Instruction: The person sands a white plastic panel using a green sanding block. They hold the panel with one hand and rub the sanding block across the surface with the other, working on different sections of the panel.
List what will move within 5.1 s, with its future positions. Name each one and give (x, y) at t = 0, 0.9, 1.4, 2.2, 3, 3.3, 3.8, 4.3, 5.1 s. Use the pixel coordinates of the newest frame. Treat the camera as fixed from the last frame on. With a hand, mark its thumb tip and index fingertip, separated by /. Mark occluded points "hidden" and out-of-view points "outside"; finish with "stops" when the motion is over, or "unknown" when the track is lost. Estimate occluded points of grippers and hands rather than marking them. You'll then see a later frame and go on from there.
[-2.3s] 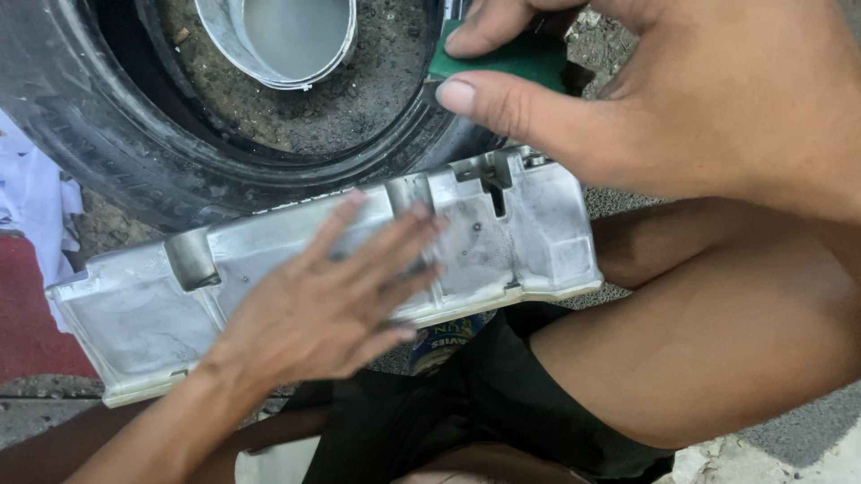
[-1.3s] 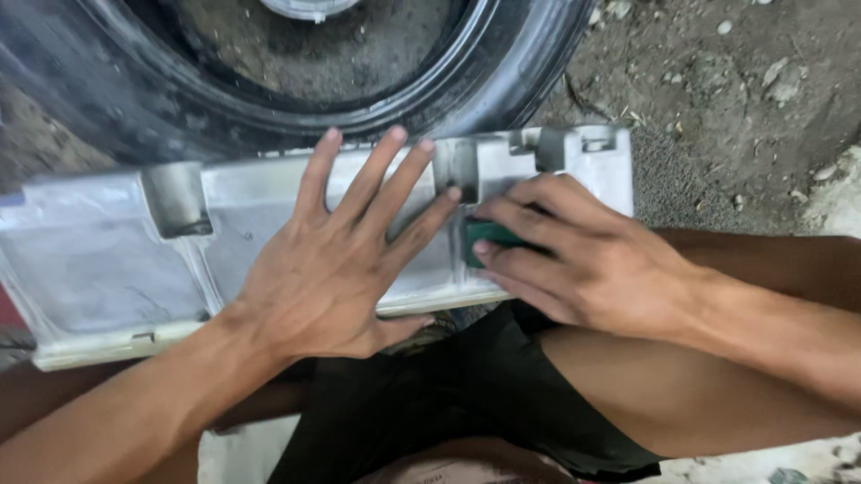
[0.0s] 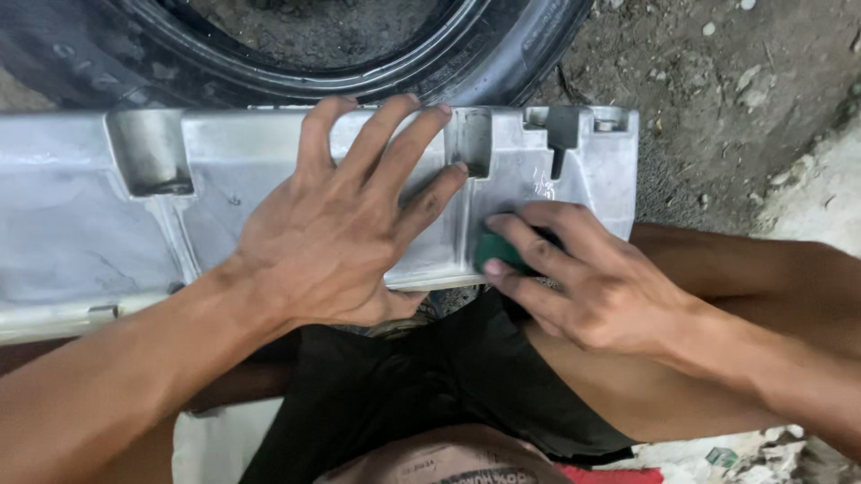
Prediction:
white plastic panel: (303, 208) (304, 209) (308, 213) (303, 214) (299, 206) (302, 211) (301, 162) (296, 121) (301, 116)
green sanding block: (509, 250) (507, 228) (543, 227) (495, 252) (514, 183) (584, 117) (647, 93) (662, 73) (649, 39)
left hand: (417, 309)/(447, 177) (427, 313)/(456, 172) (419, 314)/(452, 173) (420, 310)/(447, 172) (398, 310)/(425, 159) (356, 311)/(386, 157) (333, 268)/(368, 65) (300, 245)/(345, 23) (302, 238)/(350, 23)
right hand: (535, 296)/(499, 257) (524, 264)/(503, 234) (561, 265)/(543, 248) (536, 298)/(496, 269) (513, 217)/(516, 200) (563, 180)/(559, 146) (621, 177)/(631, 101) (615, 207)/(642, 85) (598, 160)/(655, 24)

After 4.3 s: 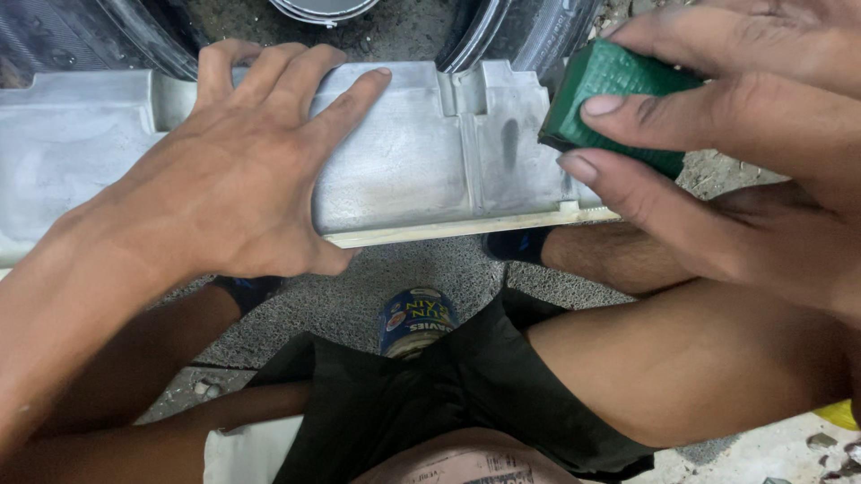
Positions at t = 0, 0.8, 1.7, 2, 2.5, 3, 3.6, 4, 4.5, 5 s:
green sanding block: (622, 108) (612, 79) (507, 142) (510, 133) (614, 78) (589, 146) (549, 163) (507, 166) (499, 105) (484, 182)
left hand: (327, 266)/(362, 77) (329, 260)/(367, 76) (337, 263)/(396, 115) (336, 260)/(392, 113) (331, 259)/(389, 114) (320, 260)/(378, 121) (328, 264)/(389, 122) (326, 264)/(387, 124) (335, 267)/(395, 123) (341, 260)/(402, 117)
right hand: (597, 220)/(604, 118) (581, 180)/(615, 67) (503, 153)/(508, 127) (509, 146)/(516, 121) (598, 123)/(607, 85) (593, 175)/(593, 144) (543, 191)/(541, 177) (509, 178)/(511, 163) (487, 151)/(483, 125) (475, 213)/(470, 182)

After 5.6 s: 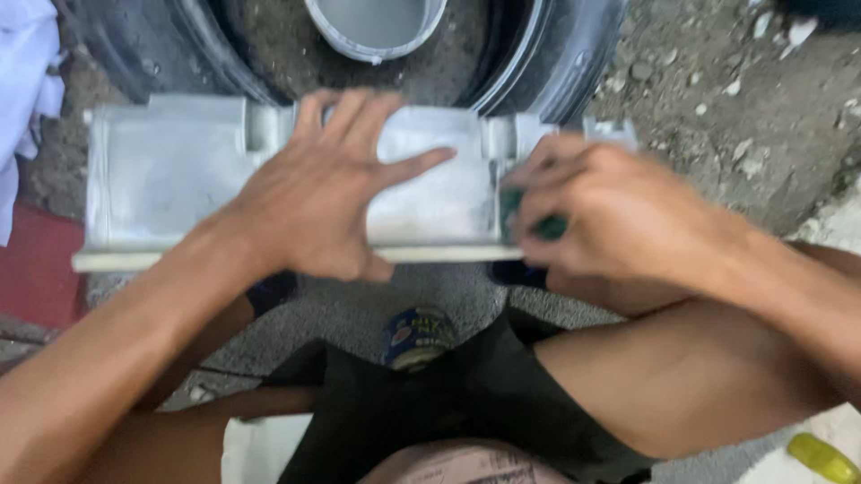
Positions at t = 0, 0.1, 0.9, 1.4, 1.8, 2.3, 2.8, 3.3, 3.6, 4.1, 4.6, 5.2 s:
white plastic panel: (370, 184) (372, 181) (382, 188) (382, 186) (386, 187) (389, 184) (388, 176) (387, 189) (384, 190) (380, 190) (373, 191) (385, 179)
green sanding block: (527, 215) (542, 191) (543, 198) (542, 197) (543, 196) (548, 185) (508, 235) (444, 246) (531, 255) (513, 251) (496, 241) (514, 208)
left hand: (371, 281)/(438, 155) (378, 274)/(447, 148) (388, 268)/(454, 252) (358, 255)/(446, 260) (356, 261)/(413, 261) (353, 259)/(381, 243) (336, 253)/(351, 234) (342, 268)/(354, 256) (343, 274)/(355, 258) (341, 274)/(355, 259) (338, 266)/(349, 259) (339, 258)/(347, 238)
right hand: (536, 252)/(526, 235) (543, 222)/(546, 198) (543, 230)/(544, 200) (544, 225)/(546, 198) (544, 230)/(548, 199) (552, 214)/(557, 181) (501, 263)/(498, 238) (457, 289)/(445, 270) (522, 278)/(519, 257) (508, 274)/(502, 254) (499, 264)/(480, 251) (520, 238)/(521, 216)

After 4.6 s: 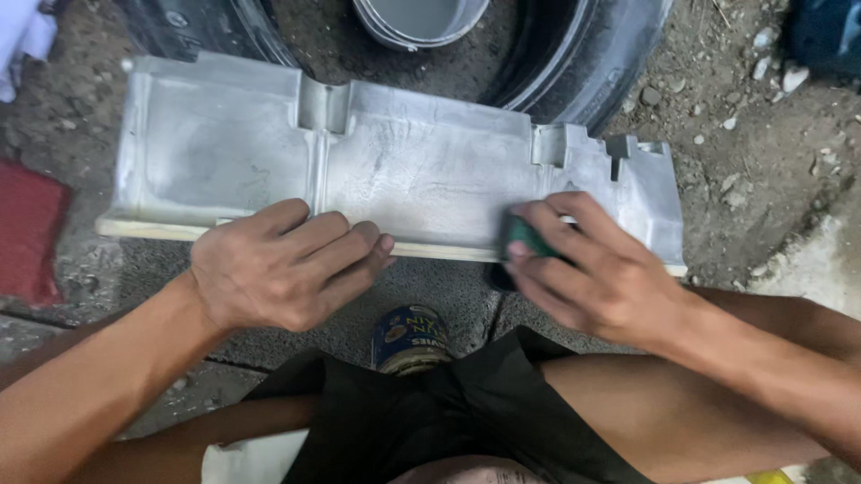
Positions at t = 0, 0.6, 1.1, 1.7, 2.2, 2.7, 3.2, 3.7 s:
white plastic panel: (406, 175) (423, 163) (443, 162) (444, 154) (449, 149) (449, 149) (445, 144) (436, 131)
green sanding block: (530, 239) (547, 208) (553, 209) (552, 212) (552, 209) (535, 207) (535, 206) (555, 191)
left hand: (363, 250)/(376, 243) (367, 241)/(378, 220) (355, 249)/(358, 179) (313, 189)/(299, 86) (51, 69)/outside (412, 269)/(375, 226) (431, 194)/(407, 161) (440, 182)/(447, 178)
right hand: (528, 262)/(515, 248) (550, 238)/(554, 217) (550, 244)/(554, 216) (541, 246)/(551, 211) (545, 240)/(548, 209) (519, 236)/(524, 196) (521, 240)/(520, 197) (539, 219)/(544, 189)

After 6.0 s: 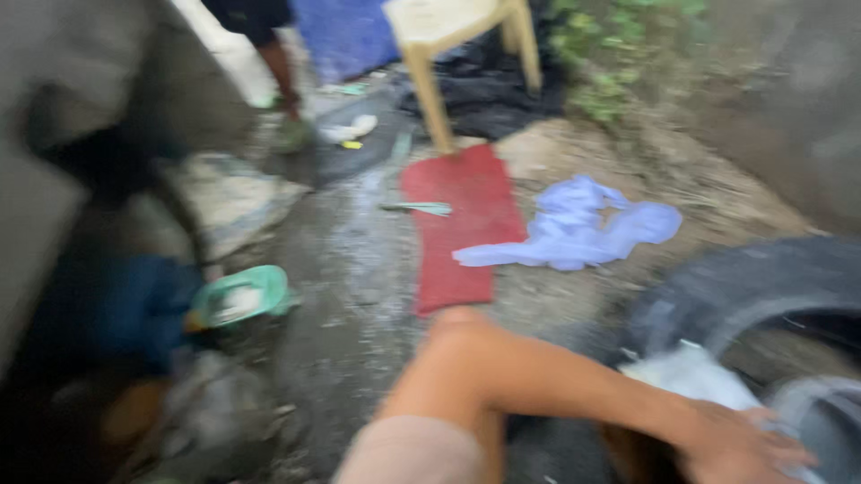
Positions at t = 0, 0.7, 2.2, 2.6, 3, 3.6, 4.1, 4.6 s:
white plastic panel: (706, 393) outside outside outside outside outside outside outside
left hand: outside outside outside outside outside outside/(740, 475) outside/(781, 482) outside

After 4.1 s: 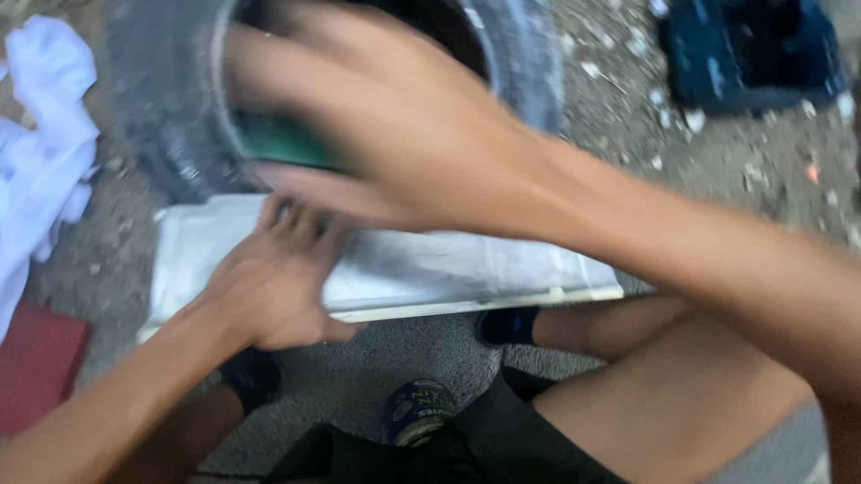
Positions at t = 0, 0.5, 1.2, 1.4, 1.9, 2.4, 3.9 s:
white plastic panel: (383, 266) (386, 267) (386, 268) (383, 270) (385, 271) (394, 267) (365, 270)
green sanding block: (285, 141) (456, 281) (419, 274) (456, 222) (414, 263) (458, 281) (440, 218)
left hand: (341, 337)/(343, 216) (360, 352)/(365, 208) (361, 355)/(368, 209) (360, 354)/(364, 211) (359, 355)/(367, 210) (368, 347)/(371, 208) (371, 344)/(371, 205)
right hand: (283, 205)/(257, 127) (467, 295)/(455, 277) (438, 282)/(429, 259) (444, 267)/(438, 244) (441, 286)/(429, 265) (467, 304)/(459, 287) (443, 252)/(437, 231)

